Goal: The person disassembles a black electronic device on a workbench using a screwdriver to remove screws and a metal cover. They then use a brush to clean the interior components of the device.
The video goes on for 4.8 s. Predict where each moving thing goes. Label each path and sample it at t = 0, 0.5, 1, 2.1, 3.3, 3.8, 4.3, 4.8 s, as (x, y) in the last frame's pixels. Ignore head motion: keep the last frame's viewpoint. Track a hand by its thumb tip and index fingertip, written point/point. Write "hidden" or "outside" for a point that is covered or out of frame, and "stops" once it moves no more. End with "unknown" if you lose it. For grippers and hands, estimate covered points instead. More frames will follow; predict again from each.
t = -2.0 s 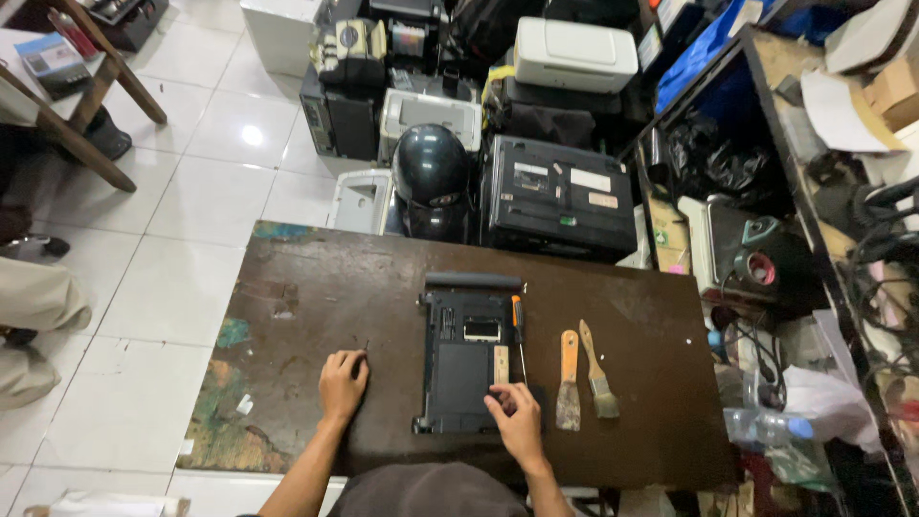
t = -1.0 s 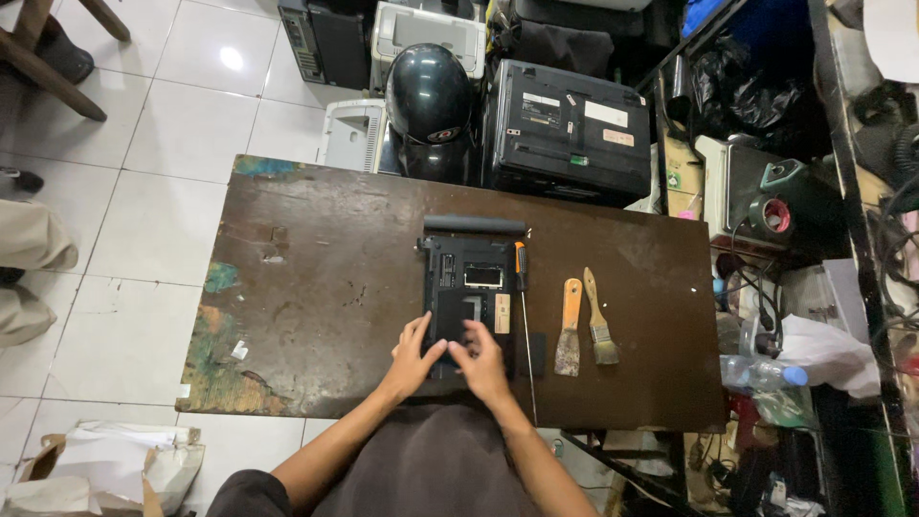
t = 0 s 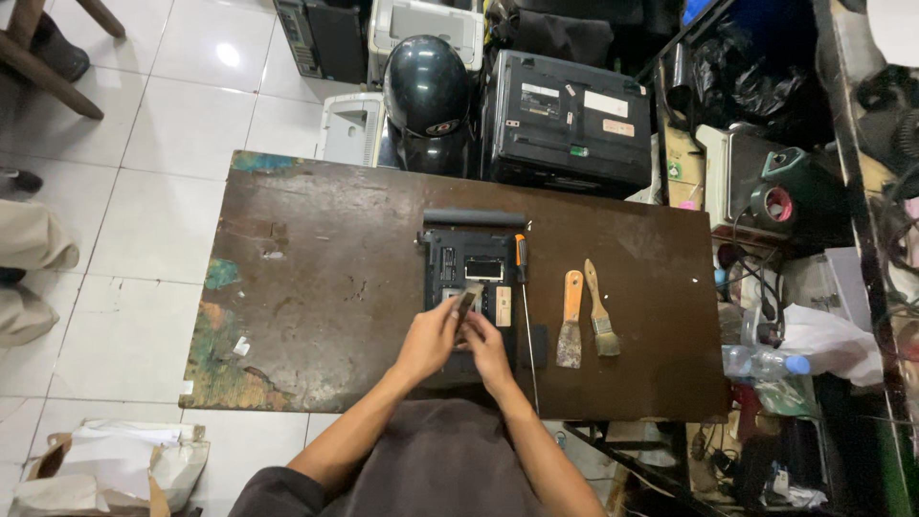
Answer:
dark gray cover panel with metal-lined back: (465, 307) (486, 318) (496, 319) (494, 310) (516, 311) (502, 310) (307, 251) (298, 285)
left hand: (454, 315)/(462, 299) (451, 307)/(471, 293) (461, 308)/(488, 303) (502, 349)/(514, 345) (492, 348)/(499, 338) (509, 352)/(515, 339) (305, 295)/(298, 244) (322, 299)/(298, 266)
right hand: (463, 325)/(459, 313) (521, 334)/(520, 316) (535, 337)/(529, 320) (549, 301)/(545, 265) (552, 330)/(577, 282) (538, 328)/(559, 283) (559, 316)/(571, 301) (531, 328)/(543, 312)

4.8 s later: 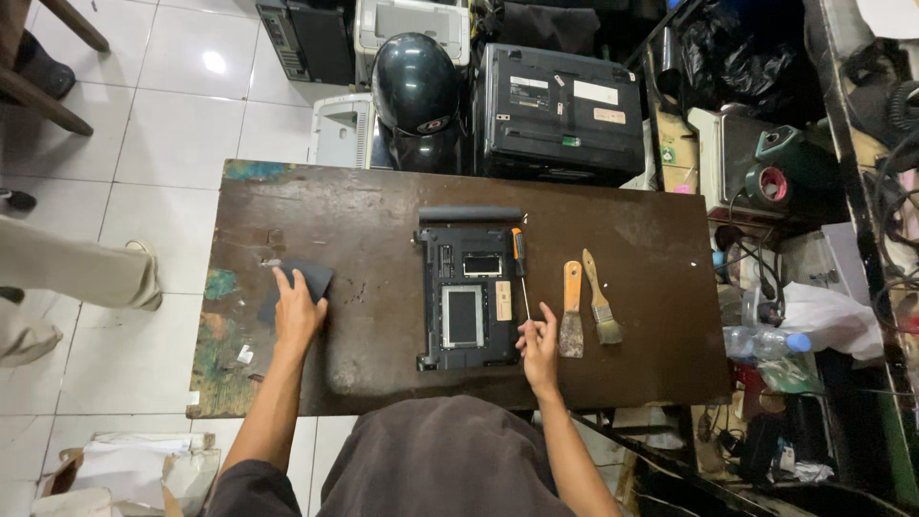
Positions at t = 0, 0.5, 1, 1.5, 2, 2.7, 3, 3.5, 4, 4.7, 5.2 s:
long screwdriver with orange and black handle: (520, 271) (520, 271) (520, 271) (520, 271) (520, 271) (638, 339) (549, 337) (533, 337) (531, 339) (511, 304) (481, 289)
left hand: (322, 304)/(297, 273) (332, 297)/(313, 276) (442, 325)/(427, 297) (441, 309)/(432, 303) (442, 308)/(432, 304) (433, 324)/(432, 310) (434, 313)/(441, 301) (432, 314)/(441, 303) (433, 315)/(442, 304) (430, 314)/(440, 304) (425, 265)/(439, 241)
right hand: (532, 322)/(543, 305) (508, 332)/(518, 316) (496, 338)/(521, 314) (492, 338)/(522, 313) (528, 314)/(537, 294) (618, 314)/(587, 321) (530, 318)/(511, 338) (514, 318)/(496, 337) (511, 320)/(495, 340) (489, 289)/(475, 312) (452, 284)/(458, 312)

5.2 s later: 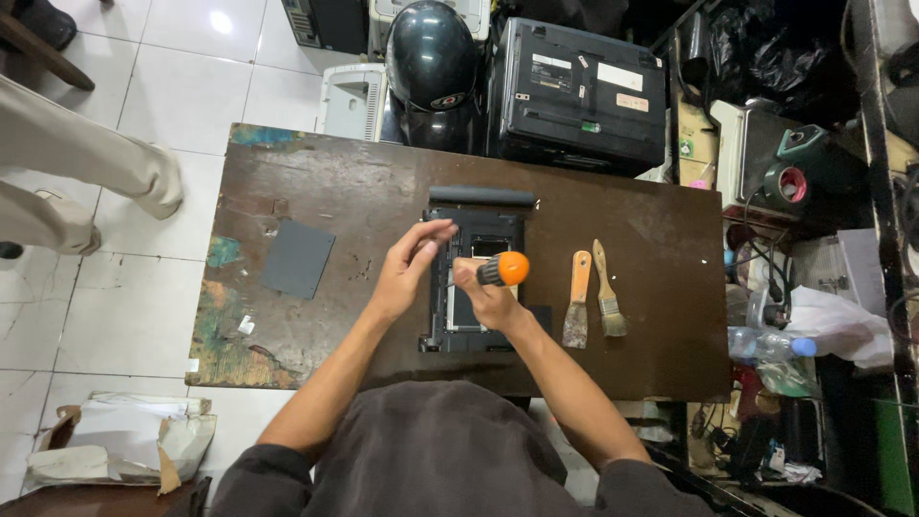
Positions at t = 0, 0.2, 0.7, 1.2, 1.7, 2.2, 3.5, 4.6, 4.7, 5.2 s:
long screwdriver with orange and black handle: (490, 271) (477, 269) (489, 260) (470, 256) hidden hidden (480, 271) (486, 261) (483, 270) (486, 249)
left hand: (434, 243)/(450, 220) (478, 284)/(507, 240) (495, 286)/(504, 240) (494, 275)/(488, 250) (487, 279)/(500, 267) (492, 278)/(486, 257) (471, 287)/(486, 294) (495, 289)/(504, 265) (491, 287)/(496, 267) (497, 273)/(510, 252)
right hand: (460, 265)/(464, 294) (445, 280)/(437, 288) (525, 296)/(511, 243) (482, 267)/(487, 246) (524, 289)/(482, 275) (469, 279)/(451, 262) (513, 297)/(488, 287) (476, 276)/(465, 200) (490, 283)/(448, 221) (522, 309)/(427, 255)

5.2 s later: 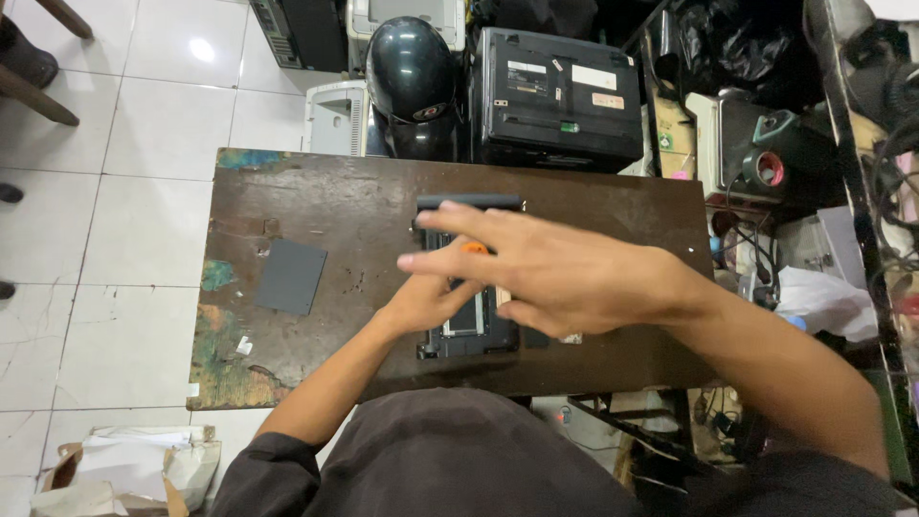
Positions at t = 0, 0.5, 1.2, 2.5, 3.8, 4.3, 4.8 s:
long screwdriver with orange and black handle: (472, 253) (470, 260) (545, 262) (590, 311) (590, 313) stops
left hand: (486, 275)/(497, 254) (491, 271)/(484, 271) (437, 295)/(446, 285) (434, 290)/(450, 289) (448, 291)/(447, 280) (442, 285)/(451, 281) (445, 284)/(448, 278)
right hand: (509, 307)/(413, 262) (475, 309)/(431, 213) (557, 275)/(572, 248) (610, 314)/(629, 303) (608, 317)/(626, 307) stops

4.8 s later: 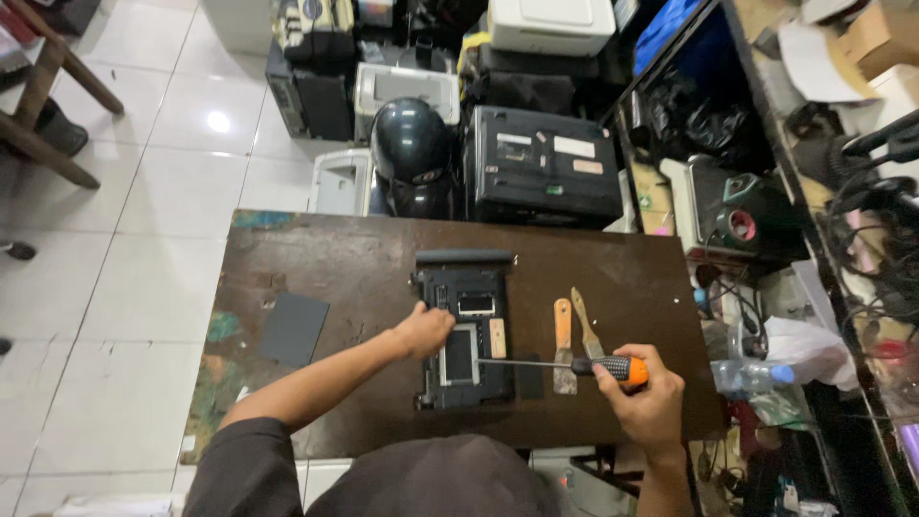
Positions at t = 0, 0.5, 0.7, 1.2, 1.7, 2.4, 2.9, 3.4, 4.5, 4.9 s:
long screwdriver with orange and black handle: (582, 366) (586, 369) (586, 369) (637, 354) (594, 376) (614, 406) (604, 402) (602, 398) (589, 389) (577, 337)
left hand: (441, 336)/(445, 331) (377, 324)/(373, 322) (358, 335)/(355, 327) (376, 339)/(376, 332) (440, 366)/(429, 356) (480, 374)/(476, 344) (479, 376)/(475, 345) (480, 376)/(475, 345) (480, 376)/(476, 341) (472, 359)/(472, 336)
right hand: (599, 368)/(617, 359) (607, 369)/(625, 361) (605, 367)/(624, 361) (672, 368)/(686, 365) (613, 397)/(625, 399) (651, 425)/(666, 422) (639, 417)/(653, 413) (637, 414)/(653, 409) (616, 404)/(634, 396) (593, 342)/(614, 327)

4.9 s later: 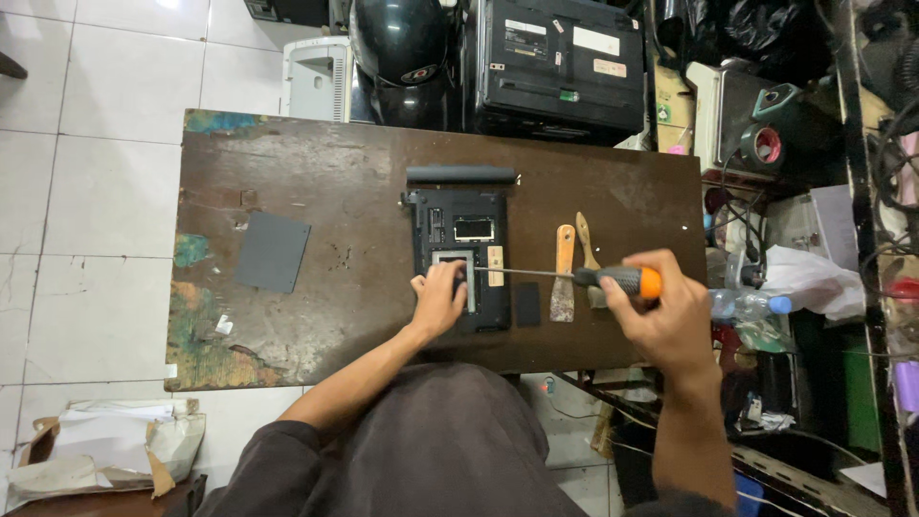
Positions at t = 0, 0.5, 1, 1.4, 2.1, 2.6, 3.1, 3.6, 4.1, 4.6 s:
long screwdriver with orange and black handle: (587, 277) (540, 247) (523, 244) (525, 242) (524, 239) (545, 254) (528, 247) (543, 252) (524, 248) (514, 262)
left hand: (464, 288)/(464, 265) (519, 252)/(548, 232) (538, 256)/(526, 239) (529, 262)/(526, 258) (534, 250)/(549, 237) (553, 266)/(559, 237) (531, 260)/(552, 254) (550, 269)/(560, 245) (534, 275)/(566, 245) (537, 270)/(545, 265)
right hand: (605, 284)/(631, 268) (550, 265)/(547, 233) (528, 258)/(548, 238) (542, 266)/(529, 258) (562, 251)/(539, 236) (540, 270)/(554, 238) (545, 274)/(532, 279) (553, 274)/(555, 237) (566, 259)/(537, 260) (536, 276)/(523, 268)

